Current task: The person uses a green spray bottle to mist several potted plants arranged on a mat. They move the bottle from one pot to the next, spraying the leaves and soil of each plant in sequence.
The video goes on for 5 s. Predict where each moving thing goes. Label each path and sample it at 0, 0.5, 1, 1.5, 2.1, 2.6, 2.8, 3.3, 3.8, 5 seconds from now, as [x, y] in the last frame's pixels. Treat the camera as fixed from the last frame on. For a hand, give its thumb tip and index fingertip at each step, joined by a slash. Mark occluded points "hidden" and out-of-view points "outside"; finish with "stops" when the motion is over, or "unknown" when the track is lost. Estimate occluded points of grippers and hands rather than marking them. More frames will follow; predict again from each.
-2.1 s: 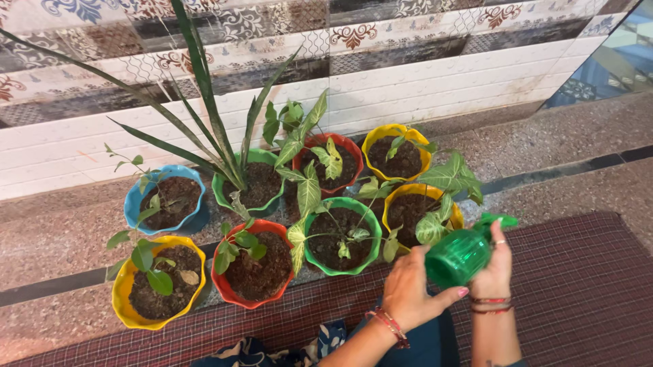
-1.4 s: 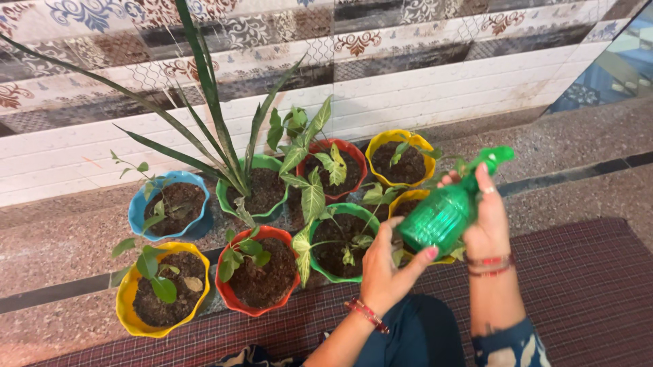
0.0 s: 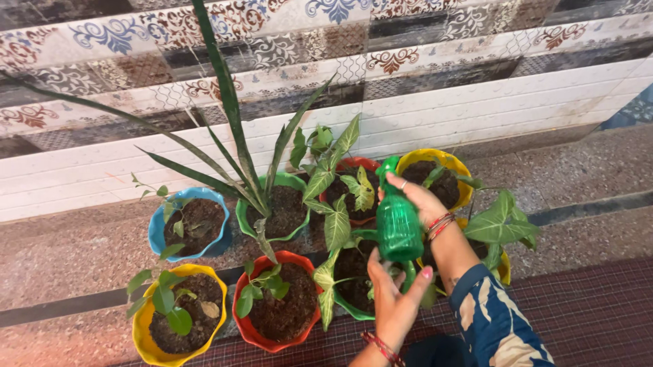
green spray bottle: [397, 219] [377, 247] [364, 199] [341, 171] [371, 205] [379, 254] [379, 278] [398, 329] [407, 361] outside
left hand: [429, 269]/[378, 246] [410, 307]/[376, 278] [380, 261]/[338, 234] [354, 235]/[314, 201] [371, 260]/[346, 233] [385, 306]/[360, 294] [381, 322]/[361, 312] [390, 356]/[371, 358] outside outside
right hand: [389, 176]/[384, 186] [352, 202]/[348, 216] [353, 156]/[348, 166] [325, 128]/[322, 142] [361, 161]/[356, 172] [357, 209]/[352, 224] [364, 230]/[362, 241] [389, 275]/[381, 283] [414, 303]/[409, 312] [281, 337]/[281, 329]

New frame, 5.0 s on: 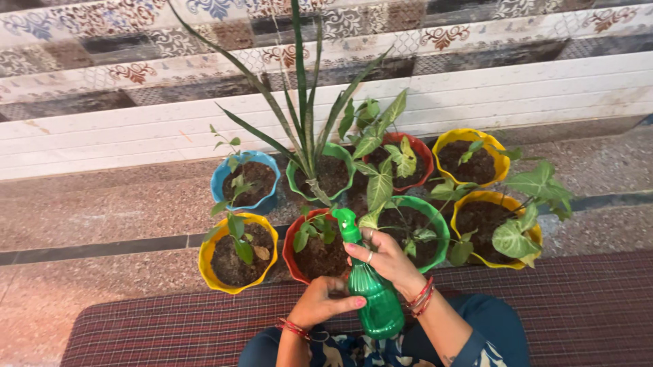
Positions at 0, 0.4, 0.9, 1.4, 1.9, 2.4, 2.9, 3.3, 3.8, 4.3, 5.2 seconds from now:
green spray bottle: [371, 287] [360, 303] [347, 300] [300, 265] [257, 233] [277, 236] [280, 262] [276, 224] [254, 179] [271, 179] [273, 176]
left hand: [364, 301]/[353, 304] [350, 310]/[347, 310] [337, 314]/[341, 301] [292, 279]/[301, 274] [242, 274]/[266, 248] [248, 264]/[275, 251] [260, 275]/[279, 254] [248, 244]/[274, 231] [235, 230]/[247, 201] [244, 217]/[273, 198] [245, 218]/[261, 196]
right hand: [348, 246]/[345, 244] [347, 255]/[342, 261] [317, 264]/[317, 259] [255, 240]/[264, 244] [219, 199]/[224, 207] [248, 197]/[252, 210] [233, 238]/[244, 246] [249, 186]/[255, 197] [226, 143]/[232, 152] [237, 158]/[247, 167] [253, 141]/[261, 152]

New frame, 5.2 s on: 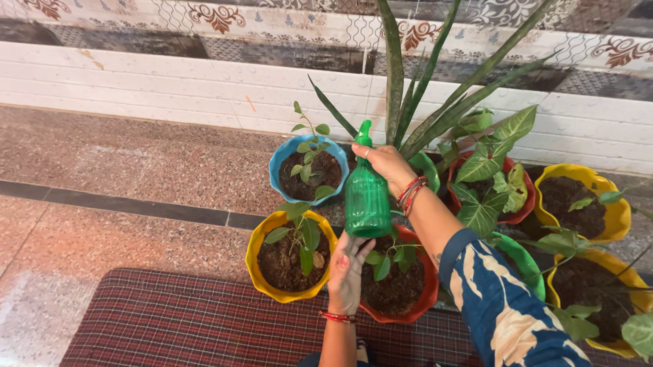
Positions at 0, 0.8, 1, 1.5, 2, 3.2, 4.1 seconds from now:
green spray bottle: [367, 194] [419, 218] [428, 208] [441, 213] [497, 311] outside outside
left hand: [344, 254]/[355, 220] [403, 309]/[391, 235] [440, 306]/[394, 225] [490, 304]/[422, 225] outside/[471, 353] outside outside
right hand: [354, 146]/[358, 161] [423, 163]/[414, 174] [443, 153]/[434, 161] [449, 161]/[437, 173] [485, 246]/[466, 253] [451, 325]/[442, 321] [432, 327]/[426, 321]

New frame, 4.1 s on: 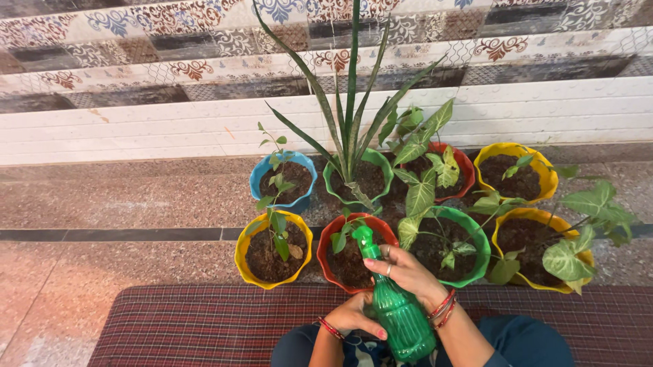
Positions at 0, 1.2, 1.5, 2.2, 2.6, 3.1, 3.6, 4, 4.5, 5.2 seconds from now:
green spray bottle: [398, 309] [322, 256] [369, 291] [426, 307] [448, 297] [481, 262] [482, 308] [468, 332] [550, 304] [618, 262]
left hand: [383, 336]/[397, 312] [318, 280]/[325, 245] [363, 319]/[375, 288] [405, 320]/[416, 304] [440, 315]/[442, 303] [481, 288]/[467, 265] [489, 354]/[459, 308] outside/[439, 341] [539, 352]/[508, 294] [621, 350]/[569, 259]
right hand: [368, 262]/[368, 262] [278, 228]/[284, 231] [334, 253]/[331, 247] [418, 256]/[415, 258] [441, 247]/[438, 253] [493, 218]/[486, 227] [498, 265]/[490, 270] [476, 283]/[468, 287] [585, 271]/[569, 267] outside/[641, 221]

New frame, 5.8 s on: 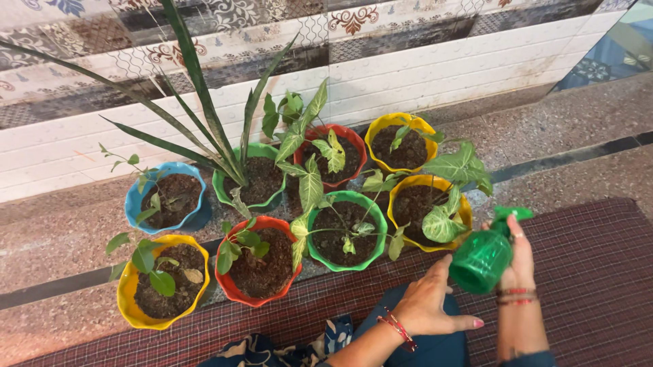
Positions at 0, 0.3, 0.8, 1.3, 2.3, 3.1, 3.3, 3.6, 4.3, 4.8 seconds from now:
green spray bottle: [486, 254] [469, 289] [482, 196] [456, 153] [396, 153] [316, 137] [308, 142] [313, 157] [347, 212] [358, 240]
left hand: [480, 327]/[445, 254] [460, 329]/[435, 298] [478, 294]/[434, 208] [457, 225]/[416, 166] [422, 220]/[371, 179] [334, 194]/[292, 167] [328, 197]/[287, 170] [335, 209]/[308, 193] [369, 254]/[349, 244] [361, 268]/[354, 276]
right hand: [513, 215]/[498, 216] [484, 241]/[465, 249] [490, 140]/[474, 155] [452, 105]/[443, 121] [378, 111]/[375, 123] [293, 96]/[294, 110] [280, 104]/[284, 120] [277, 127]/[285, 141] [308, 182]/[315, 191] [331, 201]/[331, 213]

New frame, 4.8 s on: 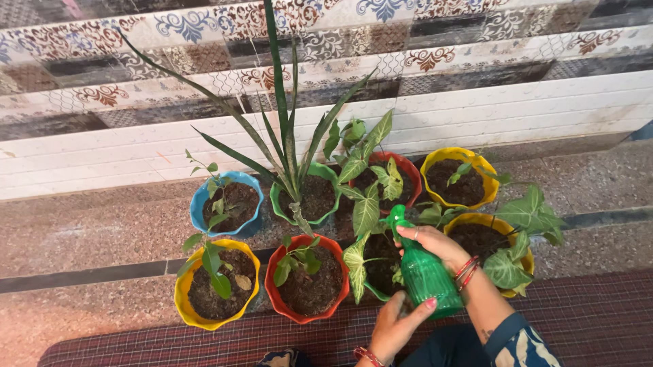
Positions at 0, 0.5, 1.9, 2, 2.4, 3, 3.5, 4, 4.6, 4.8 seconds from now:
green spray bottle: [424, 272] [450, 284] [419, 359] [420, 357] [364, 345] [342, 353] [342, 355] [339, 356] [346, 235] [341, 228]
left hand: [432, 303]/[419, 308] [446, 325]/[428, 313] outside outside outside/[367, 355] outside/[342, 363] outside/[344, 364] outside/[337, 352] [323, 301]/[335, 261] [318, 295]/[328, 252]
right hand: [400, 229]/[397, 240] [449, 236]/[445, 247] [411, 306]/[408, 311] [413, 302]/[409, 307] [341, 297]/[338, 277] [311, 306]/[313, 300] [305, 311]/[310, 307] [296, 320]/[298, 311] [309, 200]/[312, 217] [308, 195]/[310, 210]

